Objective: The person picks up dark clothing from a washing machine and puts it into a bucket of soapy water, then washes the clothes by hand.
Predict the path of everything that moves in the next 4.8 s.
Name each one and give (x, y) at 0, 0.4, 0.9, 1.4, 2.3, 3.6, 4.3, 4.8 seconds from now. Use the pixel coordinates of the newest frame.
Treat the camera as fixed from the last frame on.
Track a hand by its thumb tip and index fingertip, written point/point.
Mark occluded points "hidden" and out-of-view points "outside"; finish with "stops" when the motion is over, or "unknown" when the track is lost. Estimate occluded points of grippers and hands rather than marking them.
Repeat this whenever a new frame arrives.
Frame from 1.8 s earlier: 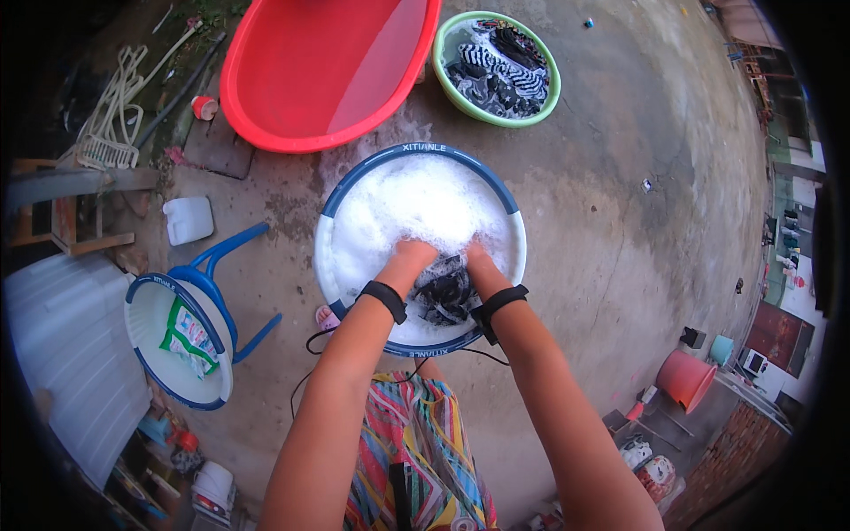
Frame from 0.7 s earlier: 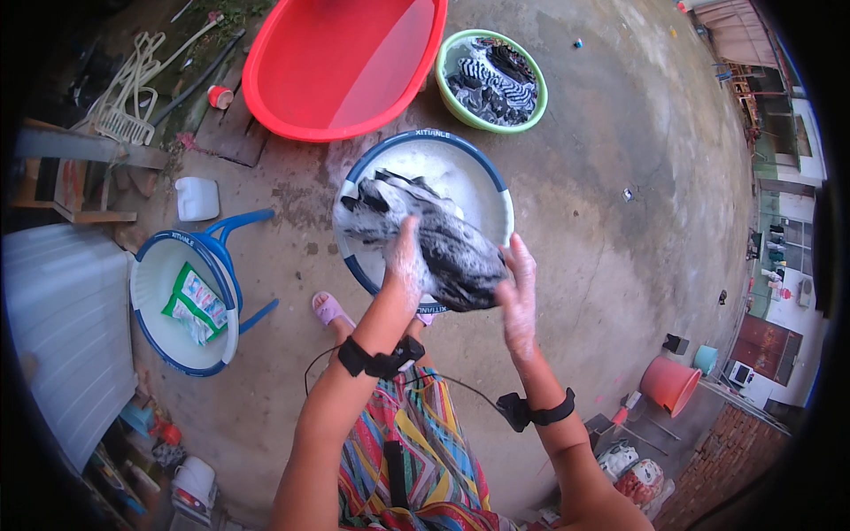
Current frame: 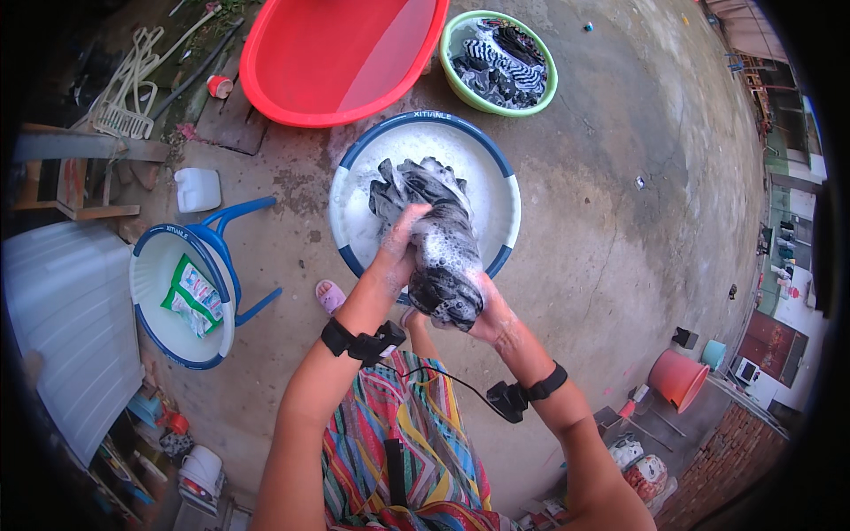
black garment: (436, 242) (462, 277) (455, 258) (452, 188) (427, 235) (428, 202) (401, 241) (442, 219)
left hand: (427, 204)/(452, 211) (434, 253)/(458, 253) (472, 245)/(470, 233) (403, 201)/(393, 172) (423, 205)/(419, 189) (454, 230)/(432, 195) (391, 190)/(420, 193) (425, 201)/(407, 191)
right hand: (470, 268)/(432, 270) (486, 256)/(442, 249) (466, 211)/(457, 204) (536, 183)/(529, 174) (437, 193)/(448, 171) (483, 201)/(488, 175) (440, 299)/(423, 275) (470, 210)/(473, 172)

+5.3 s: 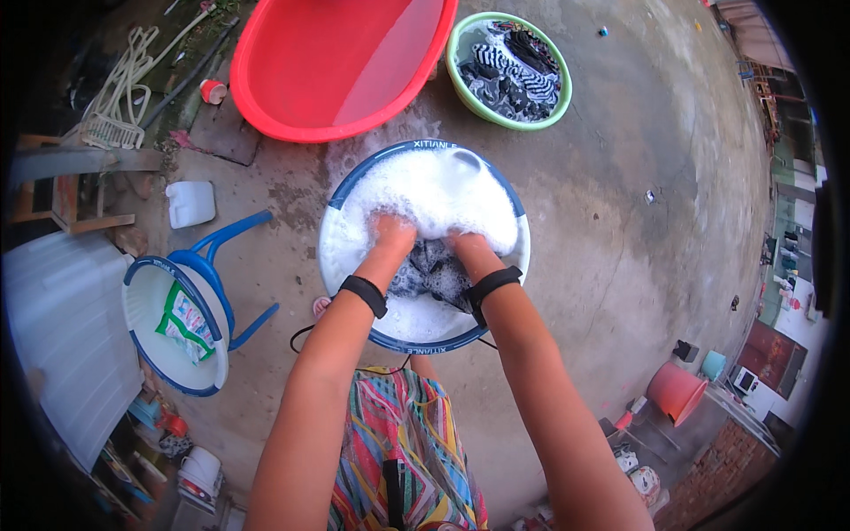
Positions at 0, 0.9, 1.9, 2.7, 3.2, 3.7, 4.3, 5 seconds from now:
black garment: (430, 265) (427, 273) (434, 270) (428, 278) (450, 288) (443, 280) (430, 289) (430, 288)
left hand: (406, 222)/(403, 212) (407, 243)/(430, 234) (423, 232)/(420, 226) (390, 266)/(424, 263) (394, 239)/(432, 232) (387, 248)/(420, 235) (403, 280)/(431, 279) (486, 286)/(473, 255)
right hand: (423, 228)/(429, 196) (426, 276)/(433, 239) (442, 247)/(446, 236) (416, 339)/(427, 294) (482, 343)/(522, 282) (469, 300)/(451, 275) (489, 261)/(446, 258) (467, 247)/(470, 230)

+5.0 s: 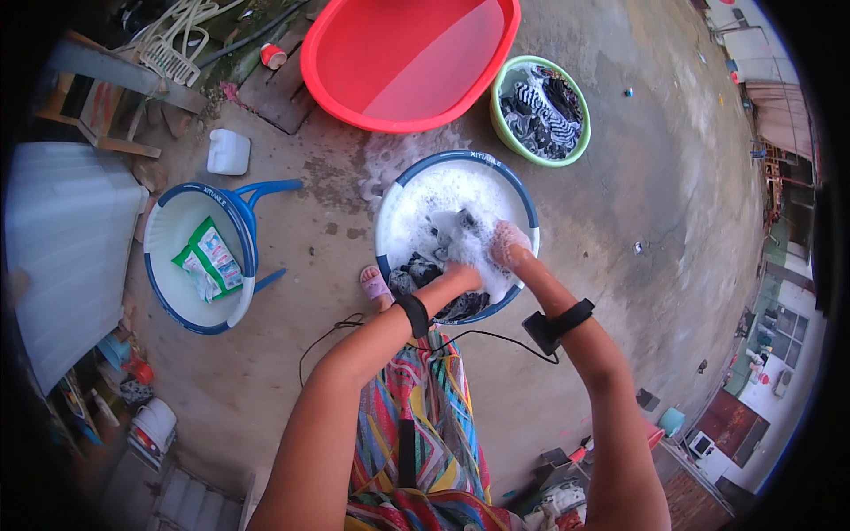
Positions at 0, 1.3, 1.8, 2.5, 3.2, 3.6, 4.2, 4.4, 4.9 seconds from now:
black garment: (449, 272) (463, 244) (462, 229) (464, 256) (468, 245) (468, 238) (459, 238) (468, 236) (470, 237)
left hand: (496, 279)/(489, 253) (433, 238)/(431, 233) (419, 226)/(404, 209) (448, 233)/(430, 215) (467, 234)/(480, 230) (474, 247)/(458, 229) (431, 220)/(439, 226) (435, 201)/(464, 210) (456, 251)/(437, 232)
right hand: (487, 244)/(490, 232) (503, 221)/(498, 221) (508, 232)/(522, 216) (459, 229)/(457, 218) (481, 230)/(486, 217) (499, 227)/(512, 213) (454, 224)/(456, 203) (452, 287)/(444, 256) (501, 261)/(495, 223)

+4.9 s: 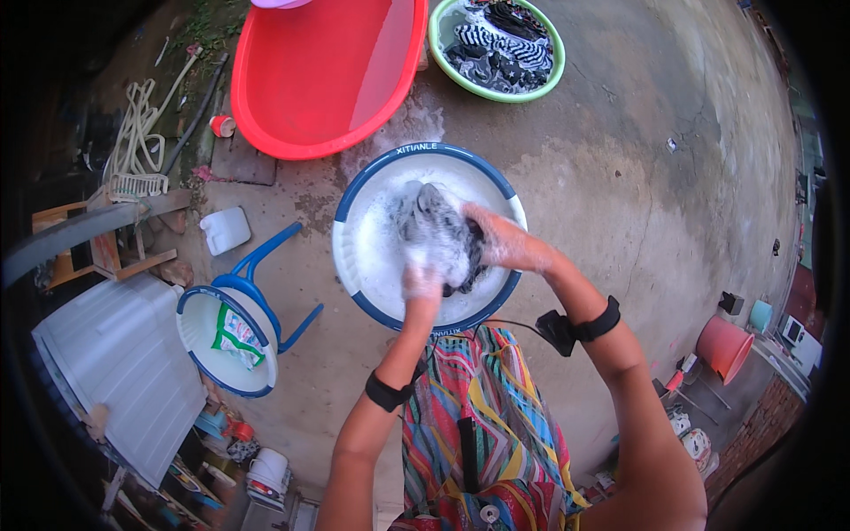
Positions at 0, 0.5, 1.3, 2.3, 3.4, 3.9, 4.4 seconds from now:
black garment: (438, 239) (443, 220) (444, 246) (432, 234) (433, 264) (437, 241) (430, 253)
left hand: (432, 258)/(410, 241) (459, 246)/(433, 223) (410, 221)/(428, 219) (429, 254)/(413, 219) (383, 248)/(401, 237) (433, 267)/(417, 228) (427, 231)/(416, 220)
right hand: (476, 258)/(456, 216) (436, 260)/(426, 213) (418, 290)/(414, 260) (449, 245)/(444, 204) (421, 322)/(414, 297) (459, 262)/(447, 232) (431, 227)/(433, 215)

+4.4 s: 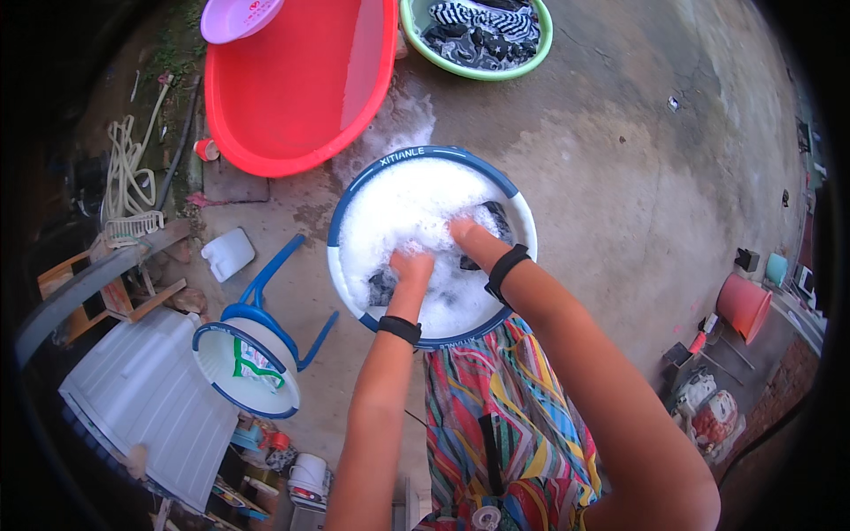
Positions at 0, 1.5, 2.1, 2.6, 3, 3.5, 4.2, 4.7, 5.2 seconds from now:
black garment: (436, 256) (410, 251) (413, 263) (411, 273) (415, 279) (414, 278) (409, 321) (408, 317) (391, 290)
left hand: (429, 234)/(416, 223) (383, 267)/(415, 251) (384, 265)/(421, 253) (375, 296)/(415, 293) (446, 305)/(440, 291) (429, 302)/(434, 285) (421, 329)/(430, 317) (399, 257)/(418, 245) (396, 289)/(409, 282)
right hand: (433, 229)/(434, 215) (489, 310)/(496, 265) (450, 336)/(426, 306) (488, 252)/(426, 260) (432, 233)/(415, 229) (434, 257)/(432, 215) (419, 297)/(397, 258) (408, 270)/(406, 264) (427, 233)/(432, 204)

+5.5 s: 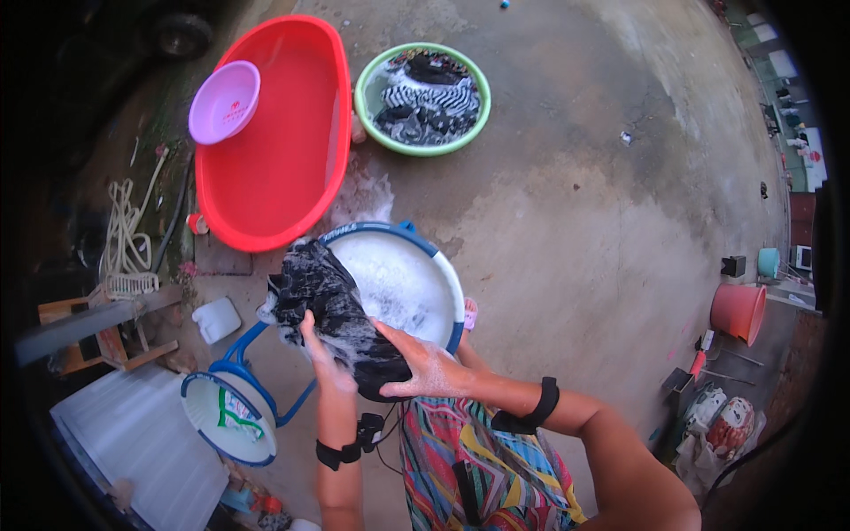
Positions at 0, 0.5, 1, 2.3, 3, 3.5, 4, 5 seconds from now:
black garment: (335, 316) (473, 180) (422, 100) stops
left hand: (306, 310)/(335, 298) (366, 291)/(382, 283) (369, 348)/(359, 343) (347, 323)/(358, 313) (370, 298)/(357, 295) (342, 310)/(336, 303) (379, 313)/(347, 298) (361, 311)/(350, 298)
right hand: (388, 385)/(379, 318) (533, 170)/(503, 166) (447, 78)/(437, 80) (413, 346)/(395, 331) (392, 291)/(403, 287) (377, 314)/(381, 299) (394, 317)/(394, 282) (394, 317)/(394, 292)

